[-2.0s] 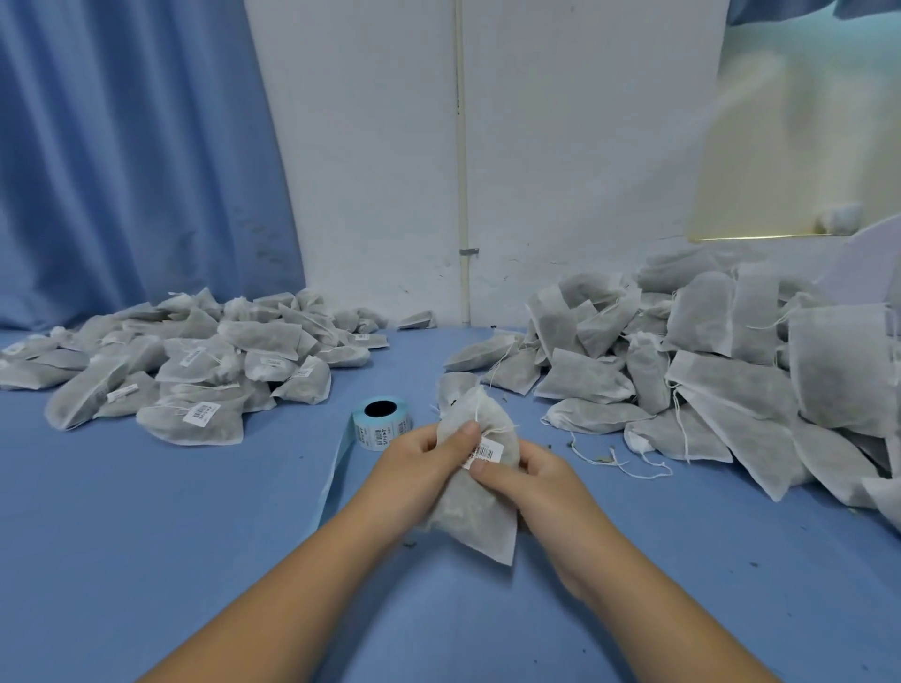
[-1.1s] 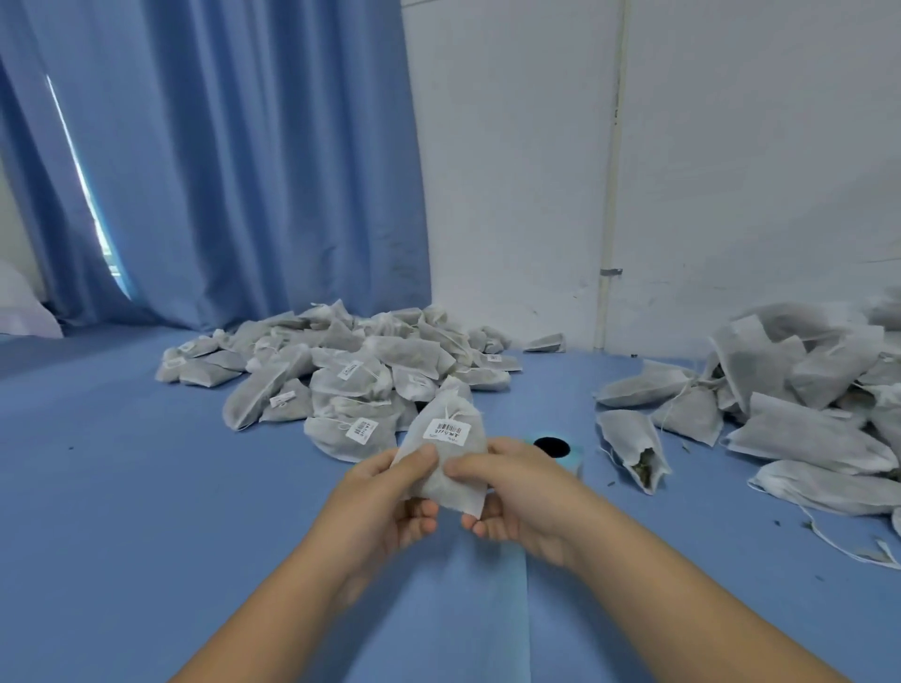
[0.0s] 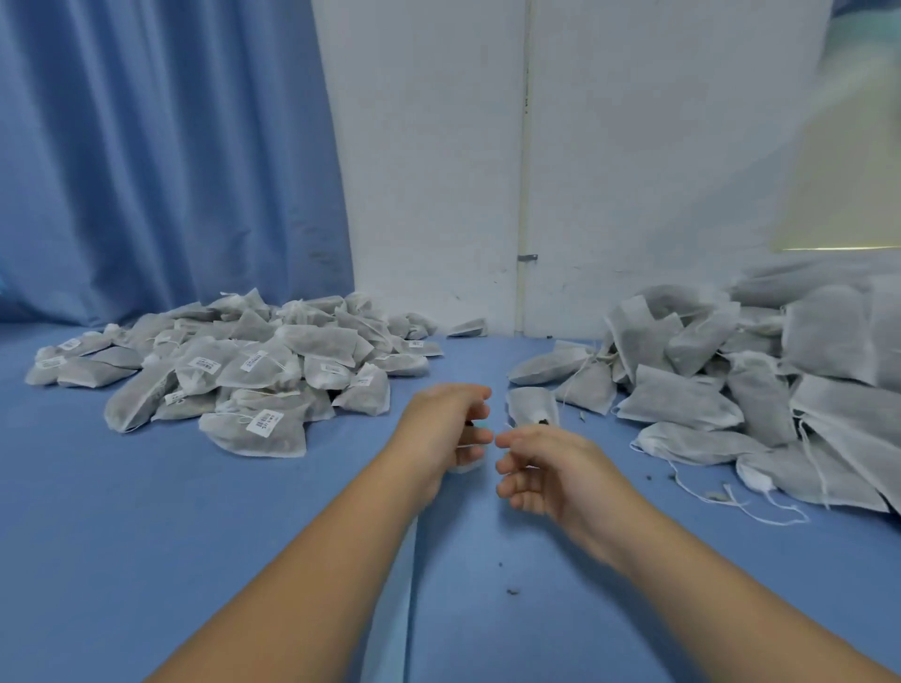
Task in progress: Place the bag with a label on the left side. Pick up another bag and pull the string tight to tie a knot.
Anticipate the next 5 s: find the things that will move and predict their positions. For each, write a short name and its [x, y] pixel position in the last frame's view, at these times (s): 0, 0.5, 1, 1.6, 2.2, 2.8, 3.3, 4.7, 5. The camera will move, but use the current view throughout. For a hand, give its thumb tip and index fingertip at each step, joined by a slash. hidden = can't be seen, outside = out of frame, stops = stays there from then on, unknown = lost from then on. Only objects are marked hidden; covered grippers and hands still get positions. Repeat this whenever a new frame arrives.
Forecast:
white drawstring sachet bag: [532, 408] [532, 408] [543, 418] [660, 448] [687, 461] [644, 483] [698, 525] [710, 572] [699, 555]
left hand: [485, 397]/[491, 398] [528, 438]/[514, 434] [516, 429]/[517, 450] [673, 417]/[663, 445] [748, 485]/[727, 440] [661, 438]/[672, 426] [815, 523]/[789, 477] [808, 479]/[820, 529] [768, 455]/[820, 479]
right hand: [506, 447]/[493, 447] [644, 482]/[631, 482] [658, 468]/[648, 467] [711, 421]/[711, 401] [701, 470]/[719, 473] [706, 459]/[704, 473] [776, 425]/[832, 453] [798, 411]/[852, 458] [777, 437]/[793, 483]

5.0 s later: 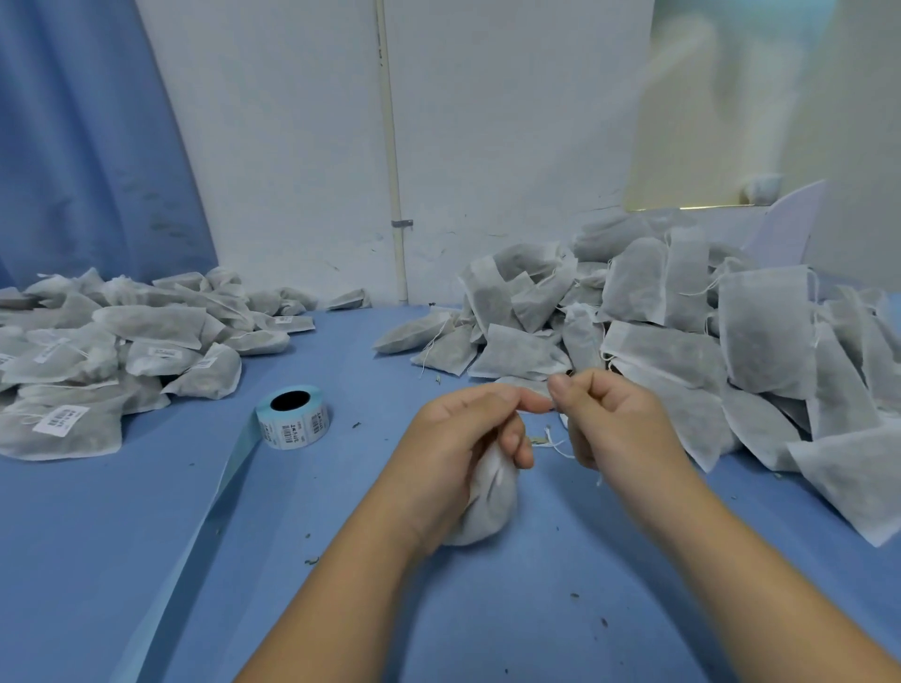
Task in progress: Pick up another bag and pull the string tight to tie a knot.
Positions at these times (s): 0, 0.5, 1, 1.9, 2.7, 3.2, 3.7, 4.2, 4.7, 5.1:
white drawstring sachet bag: [486, 496] [484, 515] [492, 523] [488, 533] [488, 538] [490, 539] [496, 530] [493, 530] [489, 532] [485, 536]
left hand: [516, 394]/[551, 412] [511, 418]/[546, 400] [542, 426]/[564, 467] [527, 433]/[531, 468] [538, 443]/[555, 477] [543, 444]/[559, 462] [552, 415]/[555, 448] [546, 402]/[544, 449] [545, 425]/[533, 460] [550, 441]/[541, 465]
right hand: [548, 378]/[565, 418] [529, 416]/[537, 435] [545, 403]/[552, 420] [528, 438]/[539, 451] [552, 463]/[554, 473] [565, 458]/[567, 471] [565, 424]/[564, 432] [537, 434]/[539, 412] [546, 425]/[539, 442] [538, 442]/[541, 449]

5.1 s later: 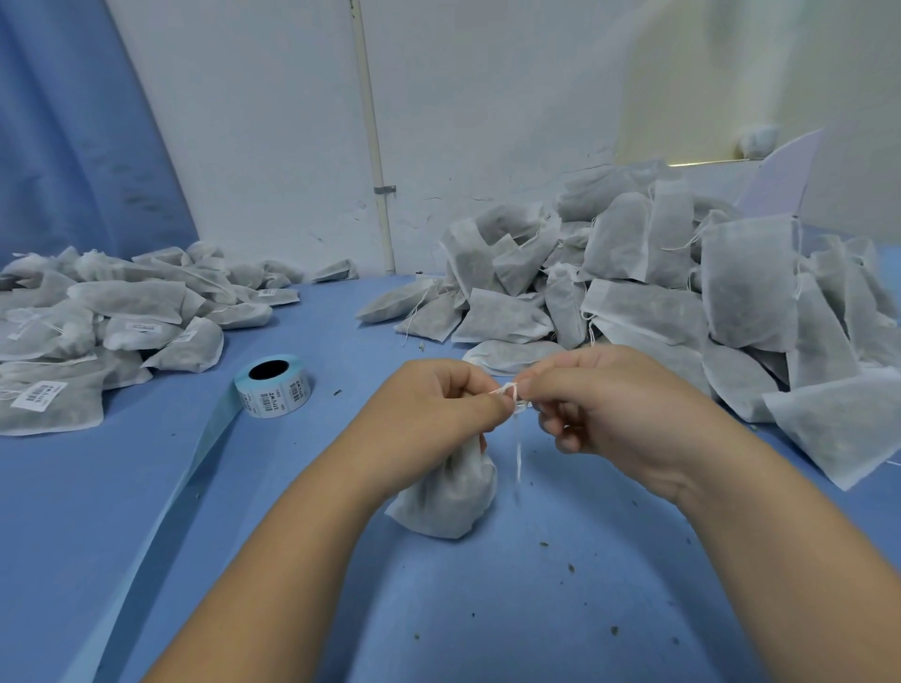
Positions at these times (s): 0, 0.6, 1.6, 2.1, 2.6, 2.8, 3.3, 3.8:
white drawstring sachet bag: [450, 490] [449, 490] [436, 475] [438, 471] [447, 461] [451, 450] [450, 424] [428, 397]
left hand: [516, 396]/[507, 419] [521, 396]/[508, 417] [468, 368]/[488, 387] [476, 403]/[486, 405] [486, 426]/[486, 435] [467, 388]/[468, 417] [447, 360]/[477, 386] [436, 381]/[457, 382]
right hand: [504, 397]/[506, 404] [512, 392]/[519, 385] [541, 379]/[541, 391] [572, 363]/[571, 376] [591, 345]/[587, 357] [550, 357]/[548, 367] [470, 426]/[462, 425] [461, 412]/[429, 380]

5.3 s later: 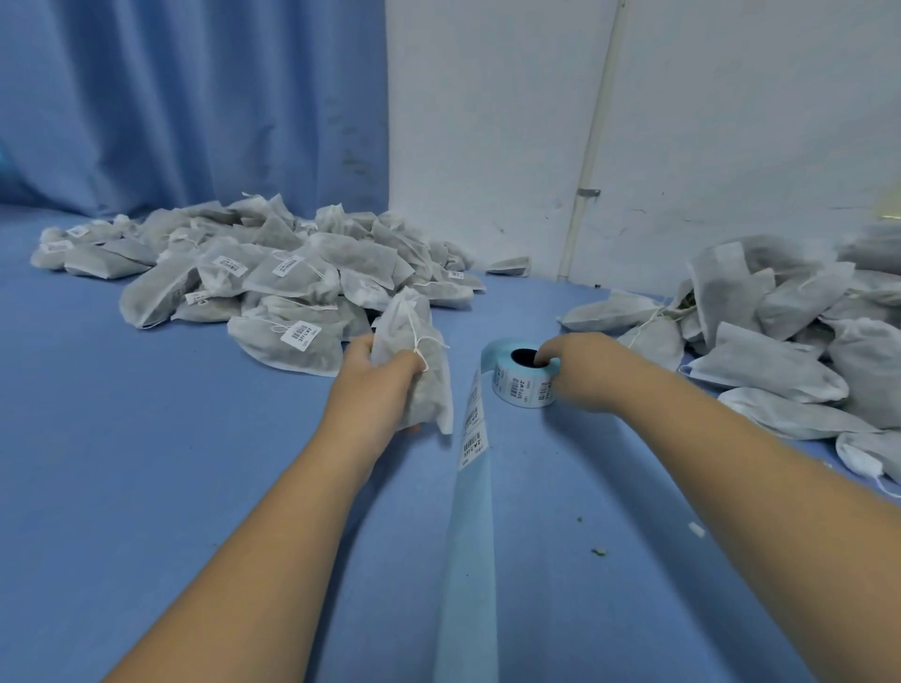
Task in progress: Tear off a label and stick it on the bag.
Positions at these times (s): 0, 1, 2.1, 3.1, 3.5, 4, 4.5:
white drawstring sachet bag: [414, 362] [444, 425] [483, 453] [506, 429] [508, 428] [516, 426] [504, 414]
blue roll of barcode labels: [525, 375] [540, 375] [552, 377] [561, 371] [559, 369] [559, 371] [552, 369]
white barcode label: [473, 445] [538, 425] [529, 426] [546, 436] [545, 442] [550, 427] [556, 406]
left hand: [414, 357]/[404, 342] [428, 403]/[459, 402] [515, 451]/[518, 460] [526, 446]/[536, 450] [523, 444]/[539, 453] [529, 442]/[544, 455] [515, 432]/[527, 447]
right hand: [559, 383]/[531, 365] [543, 424]/[549, 434] [547, 427]/[564, 428] [546, 451]/[545, 461] [539, 458]/[546, 465] [543, 463]/[555, 473] [569, 430]/[571, 443]

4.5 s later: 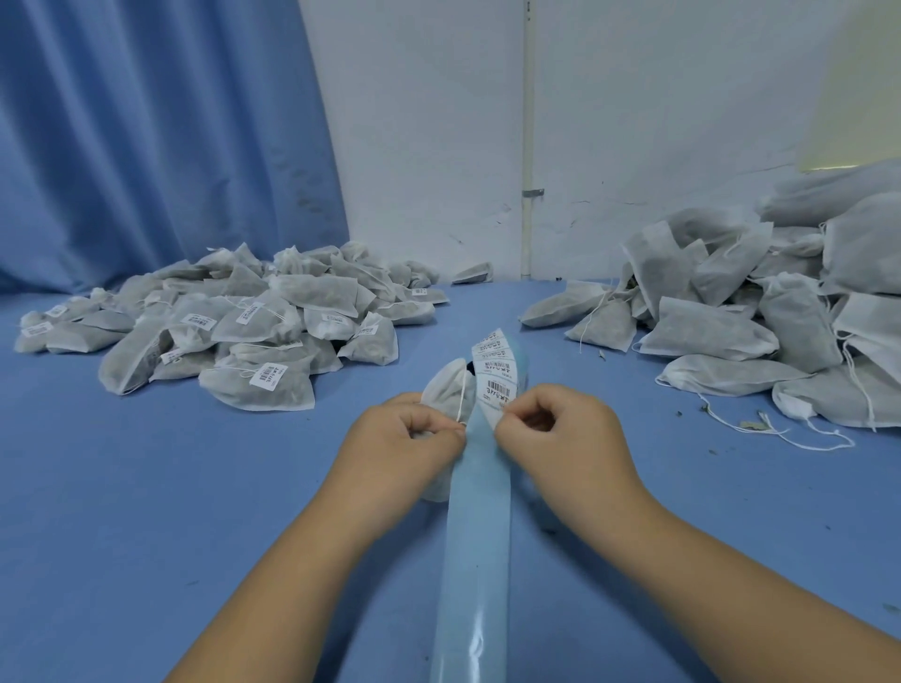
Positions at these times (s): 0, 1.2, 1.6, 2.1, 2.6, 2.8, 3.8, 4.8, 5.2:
white drawstring sachet bag: [445, 420] [590, 377] [633, 436] [632, 427] [620, 414] [635, 431] [635, 427] [446, 379] [365, 223]
white barcode label: [493, 404] [797, 383] [795, 391] [741, 412] [728, 407] [734, 414] [754, 414] [451, 337] [332, 186]
left hand: [458, 434]/[467, 446] [658, 361]/[693, 320] [721, 442]/[743, 386] [753, 439]/[756, 384] [723, 397]/[725, 377] [743, 405]/[736, 380] [753, 377]/[745, 411] [369, 346]/[382, 346] [323, 359]/[331, 359]
right hand: [504, 424]/[503, 435] [818, 391]/[812, 398] [814, 404]/[825, 418] [759, 426]/[757, 435] [745, 463]/[713, 455] [771, 407]/[760, 413] [770, 383]/[747, 431] [454, 360]/[451, 377] [363, 239]/[361, 245]

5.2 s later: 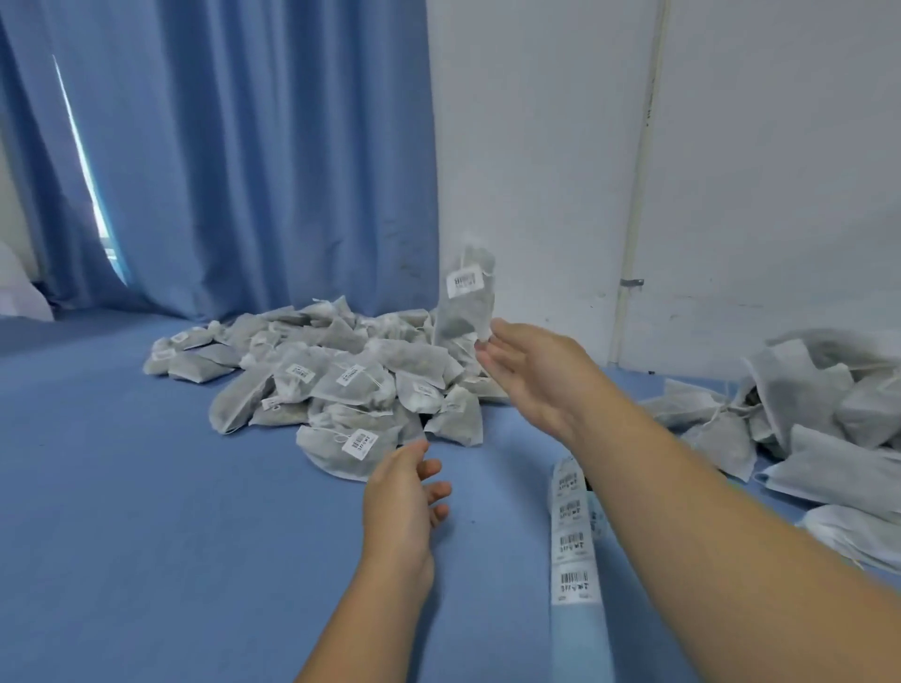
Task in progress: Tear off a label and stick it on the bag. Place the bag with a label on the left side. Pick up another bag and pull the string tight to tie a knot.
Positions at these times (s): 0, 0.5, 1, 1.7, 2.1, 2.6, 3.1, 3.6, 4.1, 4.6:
white drawstring sachet bag: [465, 299] [436, 326] stops
left hand: [424, 446]/[431, 447] [467, 434]/[480, 426] [771, 481]/[796, 473] outside outside outside outside outside outside outside
right hand: [487, 335]/[480, 339] [567, 424]/[551, 419] [880, 616]/[847, 599] outside outside outside outside outside outside outside

